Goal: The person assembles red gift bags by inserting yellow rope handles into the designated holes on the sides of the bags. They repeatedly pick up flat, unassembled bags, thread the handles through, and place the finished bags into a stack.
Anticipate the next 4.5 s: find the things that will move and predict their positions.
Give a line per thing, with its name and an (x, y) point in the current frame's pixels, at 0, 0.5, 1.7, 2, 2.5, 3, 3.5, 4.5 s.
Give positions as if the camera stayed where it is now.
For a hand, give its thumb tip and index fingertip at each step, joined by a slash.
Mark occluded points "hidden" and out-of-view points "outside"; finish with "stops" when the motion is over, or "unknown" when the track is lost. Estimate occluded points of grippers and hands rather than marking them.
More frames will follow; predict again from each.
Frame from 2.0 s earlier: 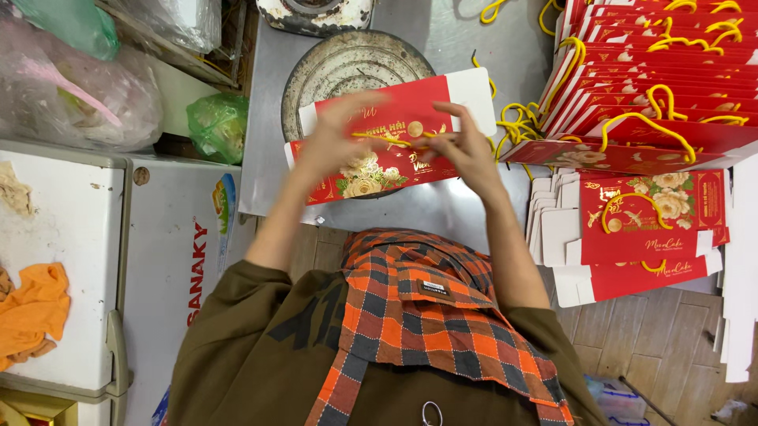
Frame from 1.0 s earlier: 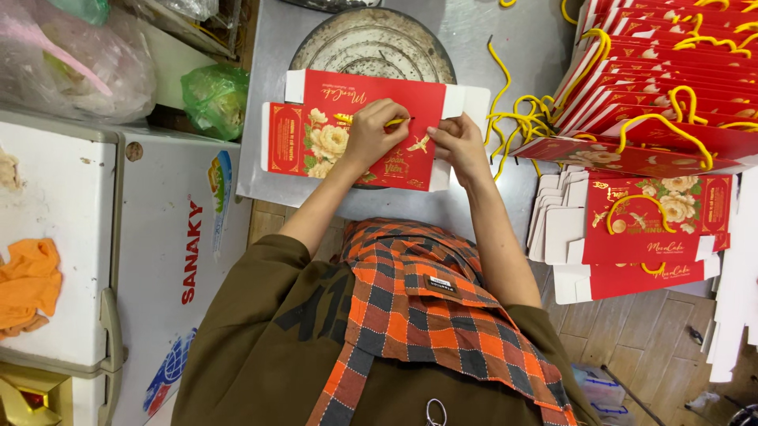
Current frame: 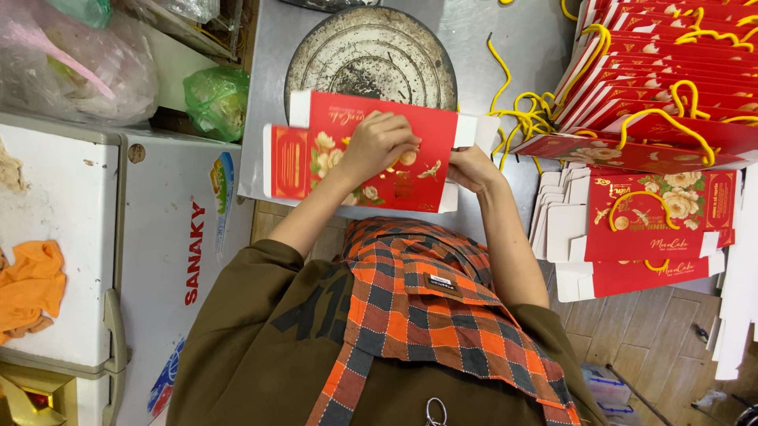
red floral gift bag: (370, 154) (383, 178) (398, 90) (403, 94) (431, 107) (385, 118) (424, 92) (430, 49)
yellow rope handle: (397, 160) (396, 176) hidden hidden hidden hidden (419, 76) hidden
left hand: (416, 147)/(412, 142) (414, 167)/(408, 158) (399, 121)/(417, 107) (418, 151)/(440, 131) (423, 74)/outside (211, 113)/(308, 131) (334, 128)/(362, 120) (313, 102)/(390, 82)
right hand: (437, 151)/(432, 138) (432, 164)/(428, 151) (469, 169)/(482, 126) (473, 128)/(486, 109) (487, 71)/(487, 51) (459, 94)/(453, 56) (467, 60)/(454, 29) (498, 36)/(498, 41)

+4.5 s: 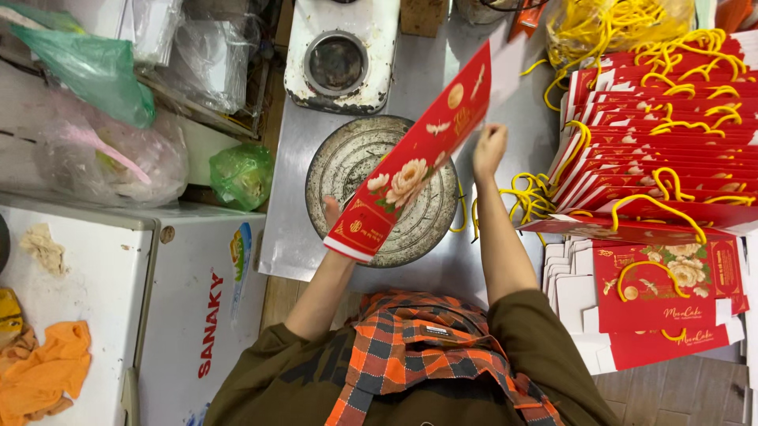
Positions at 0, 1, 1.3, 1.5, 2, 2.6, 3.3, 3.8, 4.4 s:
red floral gift bag: (424, 148) (408, 179) (423, 164) (426, 169) (423, 187) (444, 196) (395, 230) (393, 244) (394, 241)
yellow rope handle: hidden (370, 151) (377, 137) (376, 141) (401, 161) (425, 174) hidden hidden hidden
yellow rope handle: (483, 128) (453, 245) (461, 242) (464, 242) (462, 243) (456, 239) (456, 206) (425, 210) (410, 199)
left hand: (326, 196)/(392, 173) (393, 278)/(389, 250) (401, 294)/(406, 262) (401, 297)/(411, 265) (427, 242)/(425, 238) (430, 237)/(427, 230) (278, 176)/(325, 172) (444, 250)/(448, 220) (433, 219)/(425, 213)
right hand: (488, 120)/(488, 124) (430, 227)/(457, 232) (446, 238)/(472, 238) (451, 240)/(476, 238) (451, 232)/(474, 235) (450, 229)/(457, 226) (529, 225)/(524, 222) (459, 239)/(456, 223) (469, 237)/(469, 227)

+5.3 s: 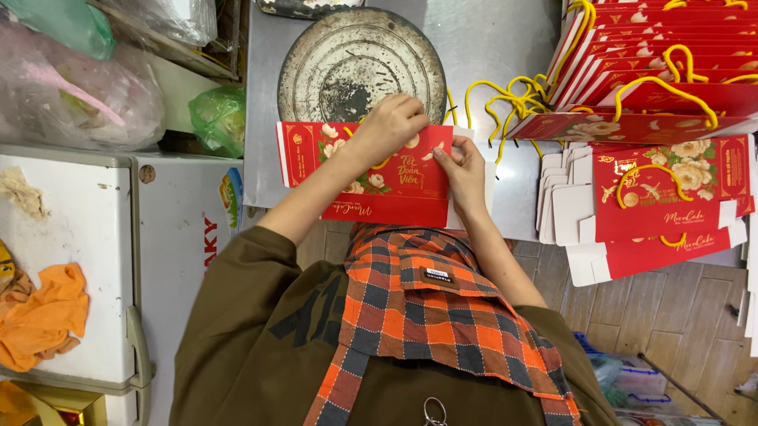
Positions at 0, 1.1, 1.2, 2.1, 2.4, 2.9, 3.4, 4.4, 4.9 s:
red floral gift bag: (377, 174) (351, 188) (353, 191) (361, 195) (445, 172) outside outside outside outside
yellow rope handle: (373, 156) (364, 189) (365, 191) (374, 191) (409, 147) (681, 51) (650, 23) hidden hidden
red floral gift bag with yellow handle: (663, 189) (663, 189) (663, 189) (663, 189) (663, 189) (663, 189) (663, 168) (644, 64) (633, 67)
red floral gift bag with yellow handle: (659, 253) (659, 253) (659, 253) (659, 253) (659, 253) (659, 253) (661, 227) hidden hidden
red floral gift bag without handles: hidden hidden hidden hidden hidden hidden hidden (677, 185) (638, 177)
left hand: (416, 126)/(421, 121) (415, 154)/(423, 150) (418, 154)/(425, 149) (425, 135)/(413, 127) (413, 172)/(414, 136) (669, 91)/(682, 79) (600, 82)/(647, 32) (596, 135)/(639, 94) (586, 50)/(648, 17)
right hand: (437, 148)/(442, 140) (437, 160)/(428, 158) (434, 158)/(426, 157) (438, 162)/(425, 160) (490, 158)/(477, 147) (627, 233)/(639, 232) (626, 199)/(629, 209) (626, 132)/(629, 120) (587, 214)/(587, 214)

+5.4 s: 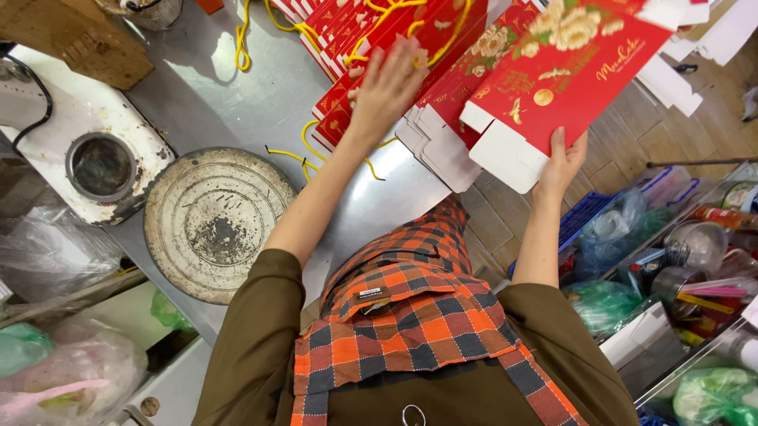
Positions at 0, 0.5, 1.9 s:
red floral gift bag with yellow handle: (420, 41) (492, 38) (492, 38)
red floral gift bag without handles: (566, 73) (403, 118) (368, 195)
left hand: (402, 87)/(421, 61) (389, 119)/(375, 86) (358, 197)/(348, 161)
right hand: (560, 128)/(567, 114) (459, 161)/(453, 133) (405, 217)/(359, 121)

